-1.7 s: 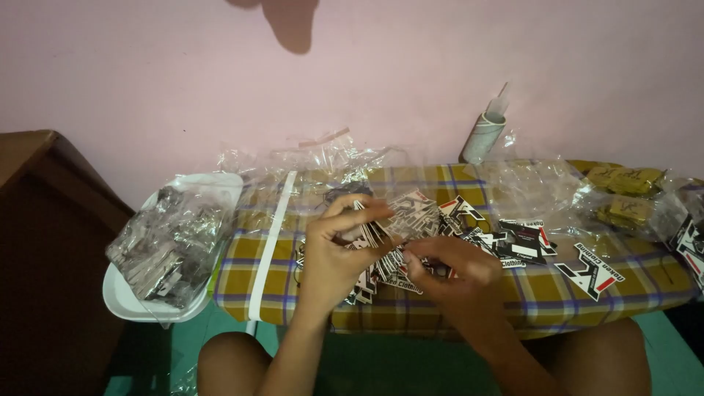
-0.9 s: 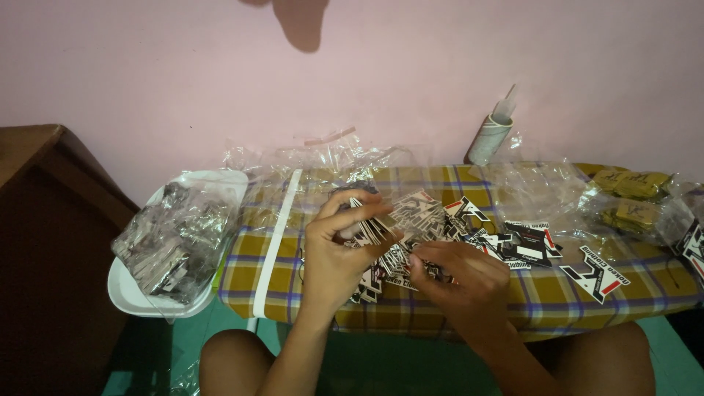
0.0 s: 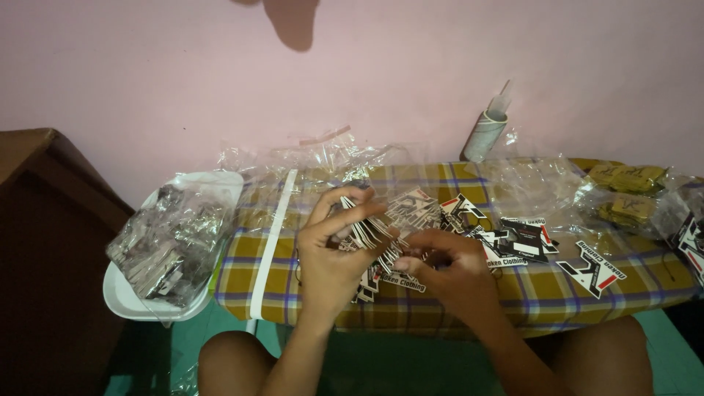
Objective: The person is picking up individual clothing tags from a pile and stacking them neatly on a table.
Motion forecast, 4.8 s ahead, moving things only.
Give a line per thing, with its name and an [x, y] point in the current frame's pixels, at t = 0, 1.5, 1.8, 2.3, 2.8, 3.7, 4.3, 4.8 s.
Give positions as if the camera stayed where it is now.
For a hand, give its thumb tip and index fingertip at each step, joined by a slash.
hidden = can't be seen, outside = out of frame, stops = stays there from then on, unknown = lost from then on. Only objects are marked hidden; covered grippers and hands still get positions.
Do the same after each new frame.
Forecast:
stack of clothing tags: [361, 225] [349, 221] [357, 221] [352, 221] [345, 216] [360, 227] [349, 221] [336, 217]
left hand: [394, 232]/[382, 204] [380, 227]/[368, 198] [385, 231]/[373, 199] [385, 232]/[361, 182] [377, 224]/[361, 194] [380, 236]/[370, 197] [374, 229]/[360, 195] [365, 223]/[349, 191]
right hand: [399, 264]/[401, 248] [385, 281]/[408, 228] [379, 286]/[394, 264] [389, 274]/[389, 264] [395, 281]/[395, 271] [386, 281]/[383, 274] [404, 280]/[399, 284] [389, 289]/[392, 294]

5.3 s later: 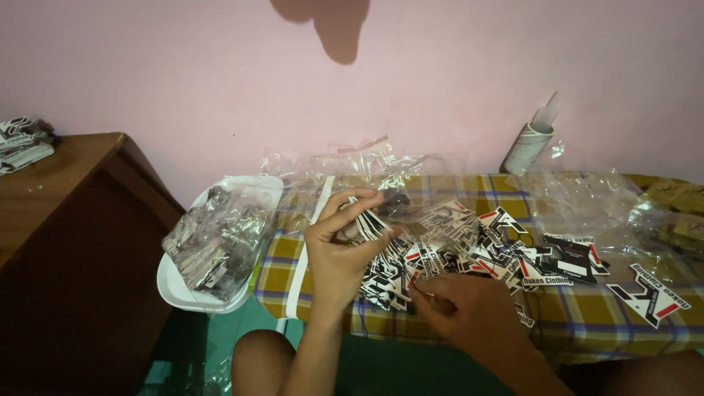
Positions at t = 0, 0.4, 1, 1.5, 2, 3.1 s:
stack of clothing tags: [367, 224] [370, 225] [387, 227] [385, 229] [372, 225] [388, 240]
left hand: [394, 229]/[381, 197] [400, 231]/[387, 200] [410, 229]/[399, 208] [407, 231]/[394, 203] [396, 230]/[384, 199] [406, 228]/[411, 199]
right hand: [412, 298]/[416, 294] [416, 291]/[418, 283] [397, 288]/[404, 284] [403, 295]/[394, 290] [410, 298]/[412, 279] [431, 279]/[447, 240]

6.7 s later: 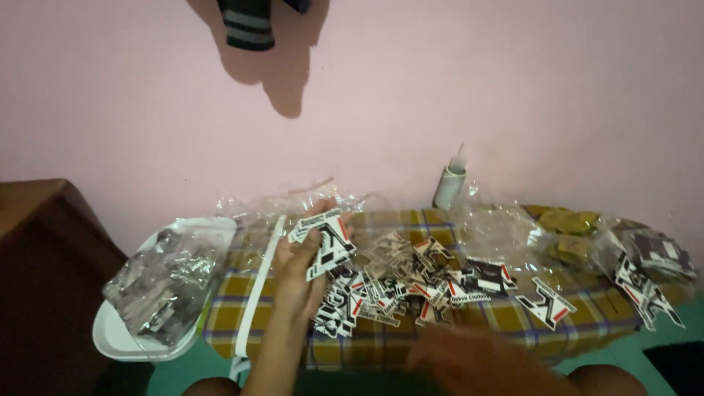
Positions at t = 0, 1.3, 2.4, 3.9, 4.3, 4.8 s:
stack of clothing tags: [327, 240] [375, 261] [336, 255] [371, 264] [376, 264] [361, 262]
small bunch of clothing tags: hidden hidden [416, 240] [443, 238] [421, 273] [431, 252]
left hand: [318, 230]/[324, 204] [386, 267]/[364, 269] [347, 261]/[350, 253] [383, 271]/[391, 260] [397, 274]/[400, 259] [387, 261]/[401, 262]
right hand: [445, 345]/[420, 341] [398, 270]/[399, 264] [438, 240]/[437, 248] [453, 243]/[457, 241] [430, 271]/[426, 262] [451, 248]/[454, 248]

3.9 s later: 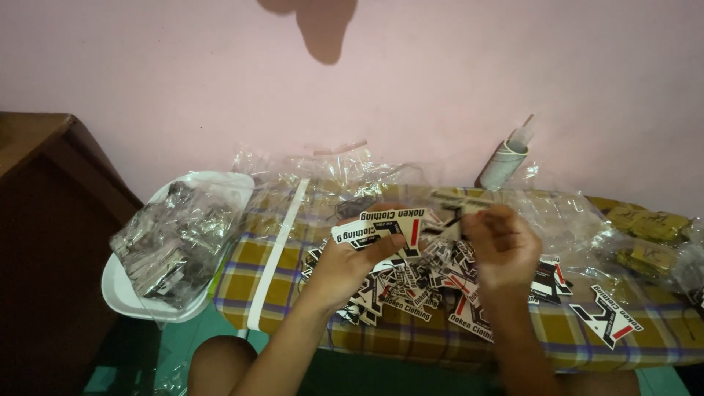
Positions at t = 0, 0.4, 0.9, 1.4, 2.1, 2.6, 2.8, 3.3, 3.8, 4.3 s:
stack of clothing tags: [383, 233] [387, 235] [373, 230] [384, 242] [386, 240] [363, 229] [372, 224] [381, 231] [343, 209] [381, 237]
small bunch of clothing tags: [456, 215] [433, 247] [443, 227] [449, 230] [474, 219] [467, 227] [457, 234] [430, 244] [442, 224] [442, 230]
left hand: [395, 241]/[403, 231] [408, 246]/[412, 231] [401, 231]/[414, 233] [425, 260]/[424, 245] [426, 261]/[429, 244] [372, 235]/[399, 214] [386, 238]/[403, 215] [406, 247]/[411, 230] [370, 206]/[381, 204] [417, 260]/[406, 245]
right hand: [467, 220]/[471, 218] [442, 246]/[439, 236] [464, 225]/[468, 225] [469, 226]/[473, 217] [489, 221]/[500, 235] [473, 232]/[483, 198] [457, 243]/[464, 216] [436, 248]/[441, 224] [453, 232]/[464, 193] [451, 231]/[452, 188]

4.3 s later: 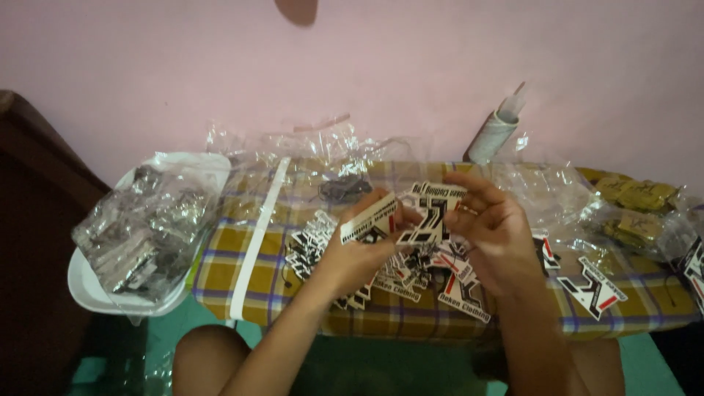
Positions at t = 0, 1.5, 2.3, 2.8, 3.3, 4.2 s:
stack of clothing tags: [370, 221] [350, 200] [319, 191] [341, 197] [379, 214] [359, 206]
small bunch of clothing tags: [433, 210] [412, 249] [394, 278] [437, 231] [423, 234] [445, 231]
left hand: [408, 244]/[397, 228] [371, 196]/[390, 178] [338, 184]/[343, 169] [371, 197]/[370, 181] [411, 226]/[401, 209] [354, 202]/[382, 189]
right hand: [443, 211]/[444, 165] [425, 249]/[415, 236] [401, 269]/[385, 260] [448, 237]/[442, 216] [431, 235]/[429, 216] [457, 236]/[459, 204]

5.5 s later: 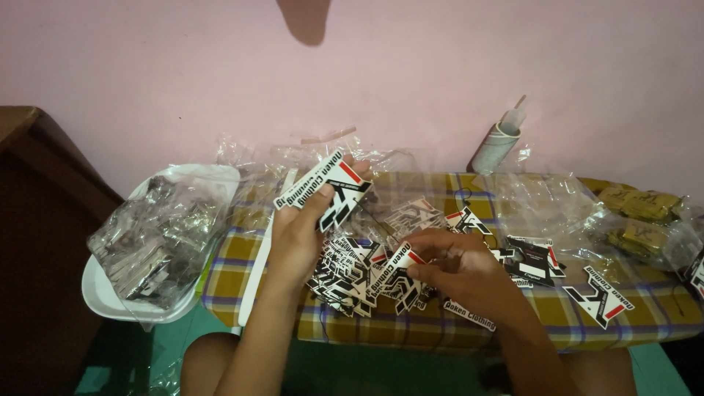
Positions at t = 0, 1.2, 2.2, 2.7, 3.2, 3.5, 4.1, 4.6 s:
stack of clothing tags: [328, 191] [382, 220] [387, 251] [424, 289] [427, 286] [375, 235] [366, 217] [357, 221]
small bunch of clothing tags: [399, 275] [422, 227] [499, 210] [422, 246] [416, 245] [358, 199] [333, 193] [325, 194]
left hand: [332, 186]/[353, 168] [394, 236]/[397, 223] [409, 256]/[425, 209] [442, 303]/[454, 300] [447, 293]/[461, 292] [386, 242]/[400, 238] [370, 230]/[374, 219] [351, 230]/[348, 217]
right hand: [407, 268]/[399, 245] [437, 231]/[439, 209] [516, 210]/[521, 219] [432, 248]/[431, 234] [436, 251]/[423, 226] [501, 209]/[493, 189] [459, 220]/[459, 220] [474, 206]/[474, 205]

